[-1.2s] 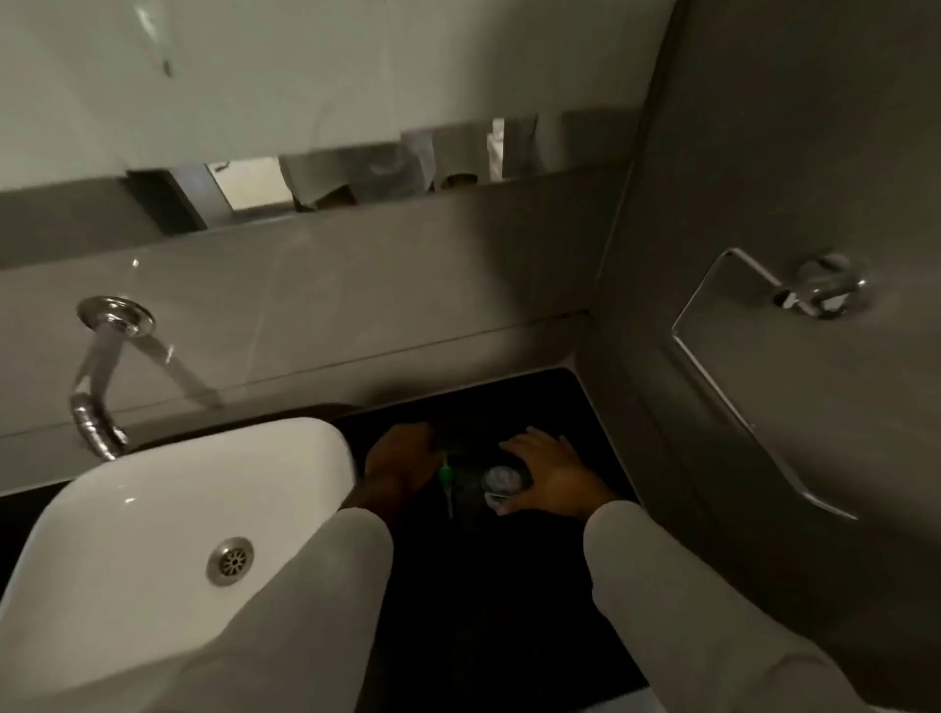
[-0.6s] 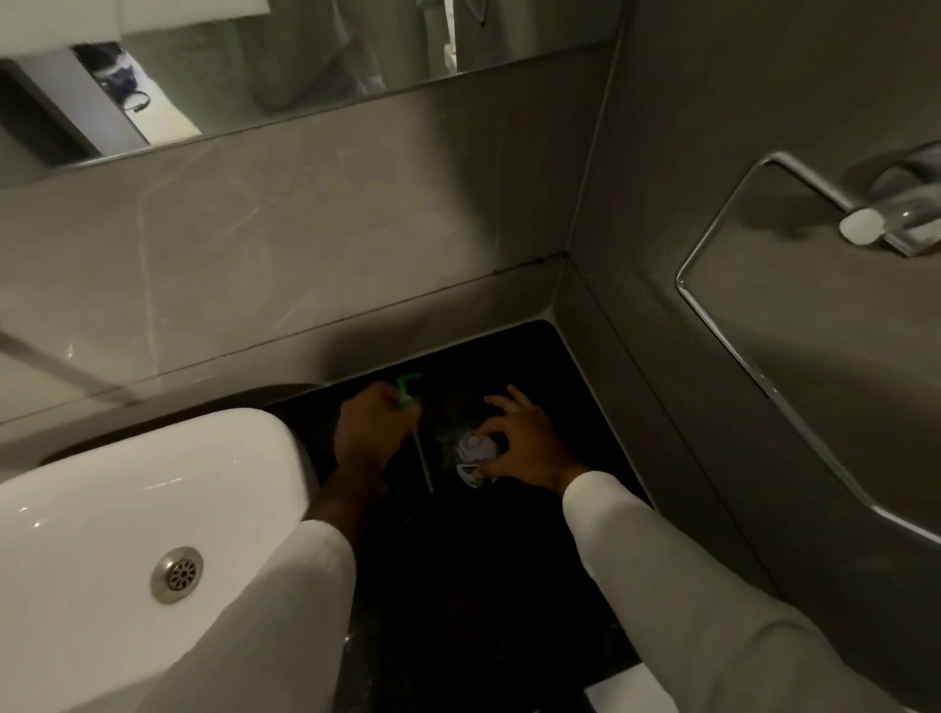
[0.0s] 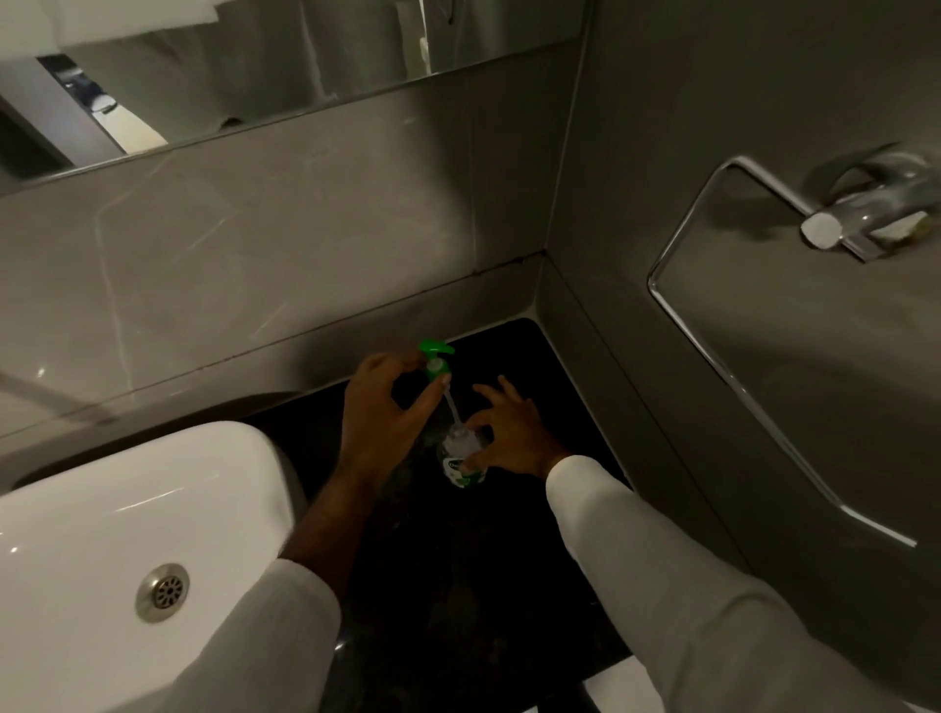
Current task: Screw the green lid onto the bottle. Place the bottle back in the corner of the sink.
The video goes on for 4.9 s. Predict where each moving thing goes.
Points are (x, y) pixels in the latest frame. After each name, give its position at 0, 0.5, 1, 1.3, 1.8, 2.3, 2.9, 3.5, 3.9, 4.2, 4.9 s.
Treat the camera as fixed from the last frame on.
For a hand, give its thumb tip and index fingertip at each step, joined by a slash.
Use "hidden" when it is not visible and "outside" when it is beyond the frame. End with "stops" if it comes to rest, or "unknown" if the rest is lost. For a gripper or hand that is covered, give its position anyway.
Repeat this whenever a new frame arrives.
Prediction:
green pump lid with tube: (438, 366) (455, 423) (457, 419) (460, 421) (455, 434) (462, 428) (459, 426) (455, 437) (455, 444) (453, 448) (454, 473)
left hand: (442, 380)/(429, 360) (466, 442)/(464, 416) (456, 447)/(416, 391) (456, 446)/(428, 396) (464, 452)/(434, 403) (456, 451)/(440, 409) (462, 440)/(448, 440) (460, 465)/(450, 419) (467, 424)/(450, 425) (459, 437)/(452, 437) (461, 452)/(458, 445)
right hand: (464, 465)/(464, 438) (462, 462)/(462, 437) (465, 466)/(464, 437) (466, 466)/(463, 434) (465, 472)/(463, 443) (464, 469)/(462, 437) (465, 466)/(465, 433) (461, 471)/(456, 442) (461, 471)/(457, 430) (462, 475)/(457, 444) (456, 496)/(460, 440)

